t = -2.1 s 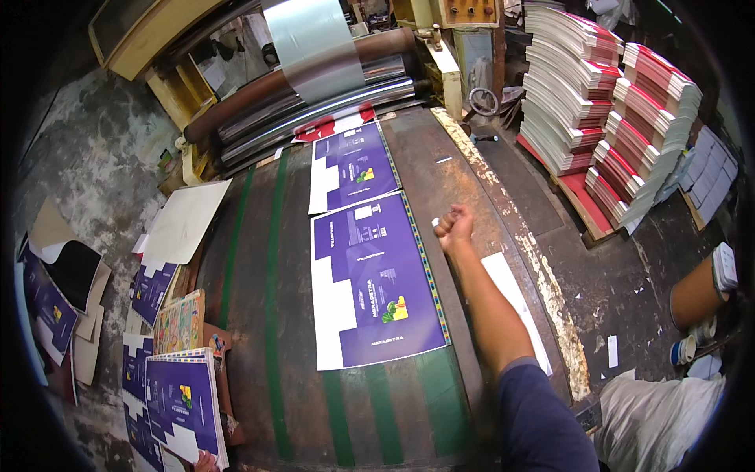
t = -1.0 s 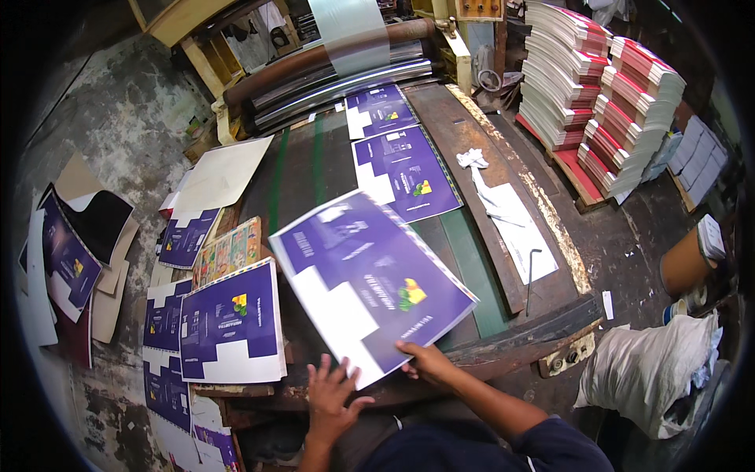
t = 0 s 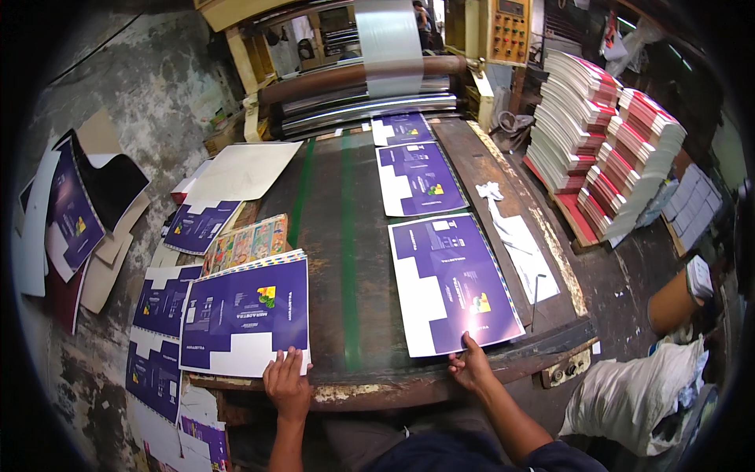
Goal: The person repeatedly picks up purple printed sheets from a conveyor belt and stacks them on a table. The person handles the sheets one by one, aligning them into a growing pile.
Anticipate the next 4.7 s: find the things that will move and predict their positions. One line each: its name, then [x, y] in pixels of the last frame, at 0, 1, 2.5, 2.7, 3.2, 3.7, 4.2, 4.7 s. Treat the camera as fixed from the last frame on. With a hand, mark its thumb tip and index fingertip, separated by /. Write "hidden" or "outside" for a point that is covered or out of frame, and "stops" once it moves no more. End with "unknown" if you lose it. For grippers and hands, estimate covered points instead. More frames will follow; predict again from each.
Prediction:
purple printed sheet: [452, 281] [408, 138] stops
purple printed sheet: [245, 319] [245, 319] [461, 345] [462, 336] [457, 314] [443, 301] [434, 286] [444, 267]
left hand: [308, 369]/[297, 354] [299, 364]/[293, 357] [421, 353]/[401, 343] [421, 339]/[402, 330] [415, 329]/[388, 316] [415, 331]/[394, 319] [410, 303]/[387, 289] [424, 287]/[404, 265]
right hand: [468, 332]/[454, 339] [460, 319]/[449, 317] [475, 415]/[459, 420] [477, 404]/[459, 412] [471, 387]/[462, 388] [475, 383]/[480, 370] [580, 368]/[581, 369] [581, 367]/[583, 365]

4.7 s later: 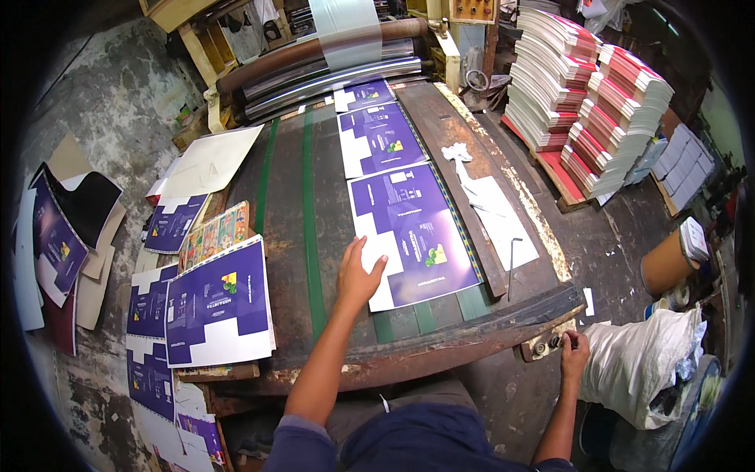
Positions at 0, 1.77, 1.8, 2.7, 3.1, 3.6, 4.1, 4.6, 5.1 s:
purple printed sheet: [413, 234] [391, 168] stops
purple printed sheet: [218, 307] [428, 318] [428, 318] [413, 286] [399, 274] stops
long flat metal guide bar: [454, 189] [454, 189] [454, 189] [454, 189] [454, 189] [436, 195] [445, 196] [450, 206] [454, 228]
left hand: [384, 259]/[362, 237] [384, 379]/[371, 359] [385, 380]/[372, 359] [386, 308]/[361, 318] [386, 252]/[355, 263] [511, 280]/[505, 315] [498, 323]/[509, 346] [512, 344]/[518, 366] [344, 148]/[322, 143]
right hand: [568, 335]/[570, 334] [434, 398]/[429, 401] [434, 401]/[429, 404] [574, 378]/[565, 378] [590, 271]/[581, 268] [496, 139]/[490, 142] [397, 101]/[398, 99] [401, 103]/[401, 102] [422, 106]/[417, 106]

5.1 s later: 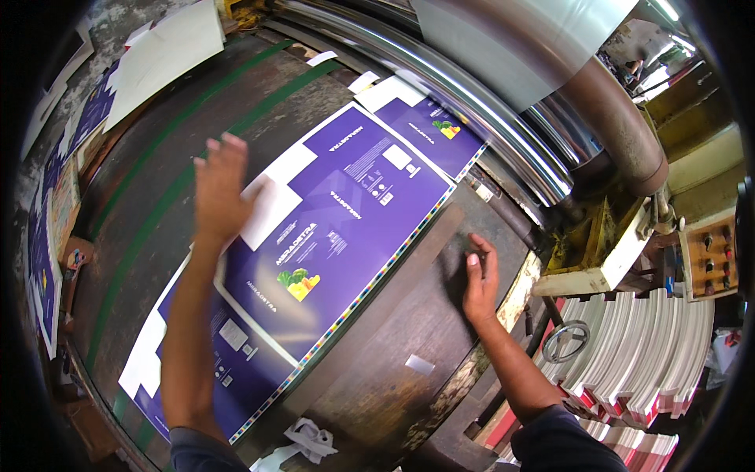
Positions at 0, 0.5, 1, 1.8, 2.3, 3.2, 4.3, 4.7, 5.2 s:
purple printed sheet: [330, 224] [344, 202] [308, 228] [308, 228] [308, 228] [308, 228] [308, 228] [308, 228] hidden
purple printed sheet: [218, 354] [218, 354] [233, 332] [235, 324] [420, 142] stops
purple printed sheet: [40, 276] [40, 276] [40, 276] [40, 276] [40, 276] [40, 276] [40, 276] [33, 253] [221, 335]
left hand: [265, 180]/[240, 140] [393, 263]/[389, 204] [237, 318]/[189, 280] [197, 287]/[153, 260] outside/[126, 469] [117, 443]/[119, 435] [72, 332]/[66, 303] [36, 305]/[47, 304] [75, 331]/[69, 304]
right hand: [472, 257]/[475, 238] [468, 261]/[467, 244] [476, 259]/[472, 242] [459, 269]/[459, 250] [489, 379]/[496, 356] outside outside [122, 424]/[139, 413] [177, 365]/[173, 359]

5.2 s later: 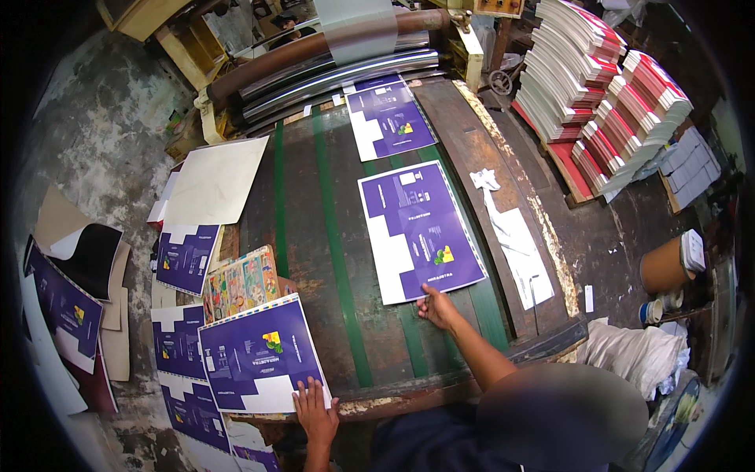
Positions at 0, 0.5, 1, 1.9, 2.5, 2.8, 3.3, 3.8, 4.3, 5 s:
purple printed sheet: [421, 230] [424, 209] [405, 193] [405, 193] [405, 193] [405, 193] [405, 193] [405, 193] [405, 193] hidden
purple printed sheet: [262, 358] [262, 358] [297, 336] [441, 326] [455, 320] [458, 313] [455, 306] [454, 293] [454, 293] hidden
left hand: [341, 403]/[318, 385] [323, 408]/[320, 395] [356, 398]/[352, 385] [468, 348]/[444, 327] [482, 324]/[451, 318] [480, 313]/[449, 314] [459, 285]/[435, 305] [439, 201]/[428, 228] [529, 63]/[518, 56] [479, 47]/[480, 55]
right hand: [424, 284]/[419, 292] [434, 255]/[419, 267] [436, 269]/[421, 274] [551, 393]/[540, 393] [616, 334]/[611, 340] [630, 318]/[625, 323] [621, 202]/[621, 207] [599, 158]/[597, 164] [559, 125]/[560, 130] [481, 53]/[481, 57]

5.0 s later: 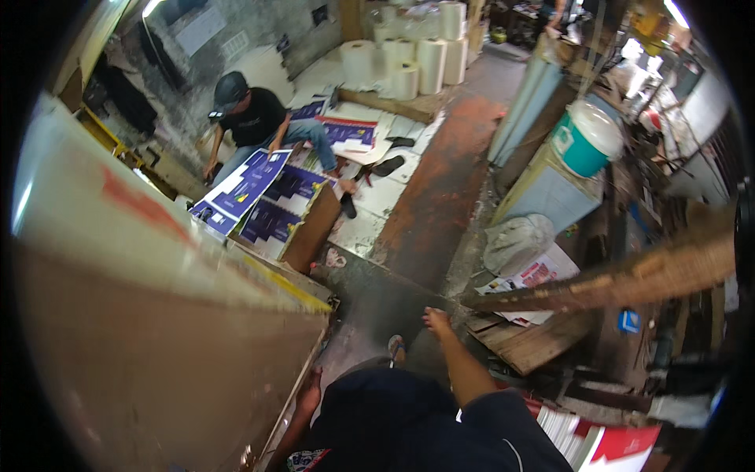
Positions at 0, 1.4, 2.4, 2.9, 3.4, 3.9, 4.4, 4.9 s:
left hand: [317, 368]/[321, 370] [249, 236]/[253, 241] [250, 232]/[258, 233] [249, 227]/[258, 228] [251, 229]/[259, 230] [256, 232]/[264, 232] stops
right hand: [425, 308]/[424, 311] [232, 181]/[235, 185] [294, 215]/[298, 220] [309, 215]/[313, 221] [290, 215]/[296, 221] [185, 223]/[185, 224] [197, 236]/[195, 235] [196, 224]/[191, 220]

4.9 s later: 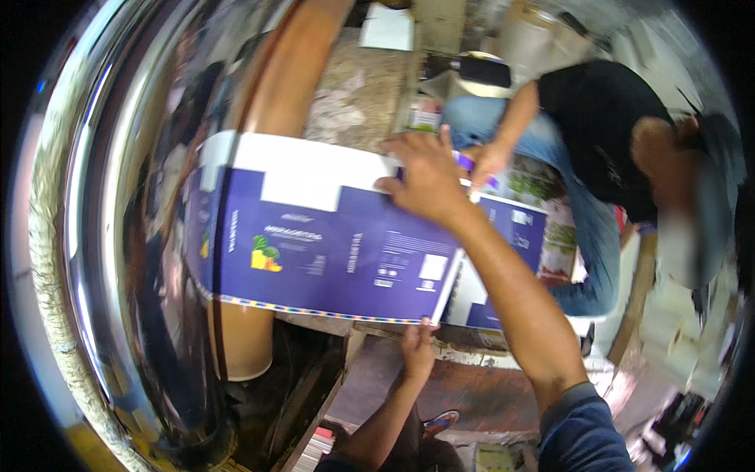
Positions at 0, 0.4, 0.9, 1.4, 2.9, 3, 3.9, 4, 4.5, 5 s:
purple printed sheet: [340, 234] [356, 242] hidden hidden hidden hidden hidden hidden hidden hidden
left hand: [422, 318]/[429, 322] [452, 331]/[450, 332] [610, 404]/[607, 398] [680, 411]/[680, 408] [725, 322]/[721, 319] [725, 322]/[721, 319] [714, 341]/[712, 337] [712, 349]/[711, 344] [689, 407]/[686, 408] [658, 418]/[655, 418]
right hand: [384, 177]/[388, 148] [521, 406]/[522, 396] [608, 430]/[605, 428] [638, 426]/[636, 425] [725, 319]/[719, 317] [724, 320]/[718, 318] [725, 324]/[722, 319] [725, 325]/[722, 320] [700, 355]/[699, 351] [679, 377]/[676, 375]

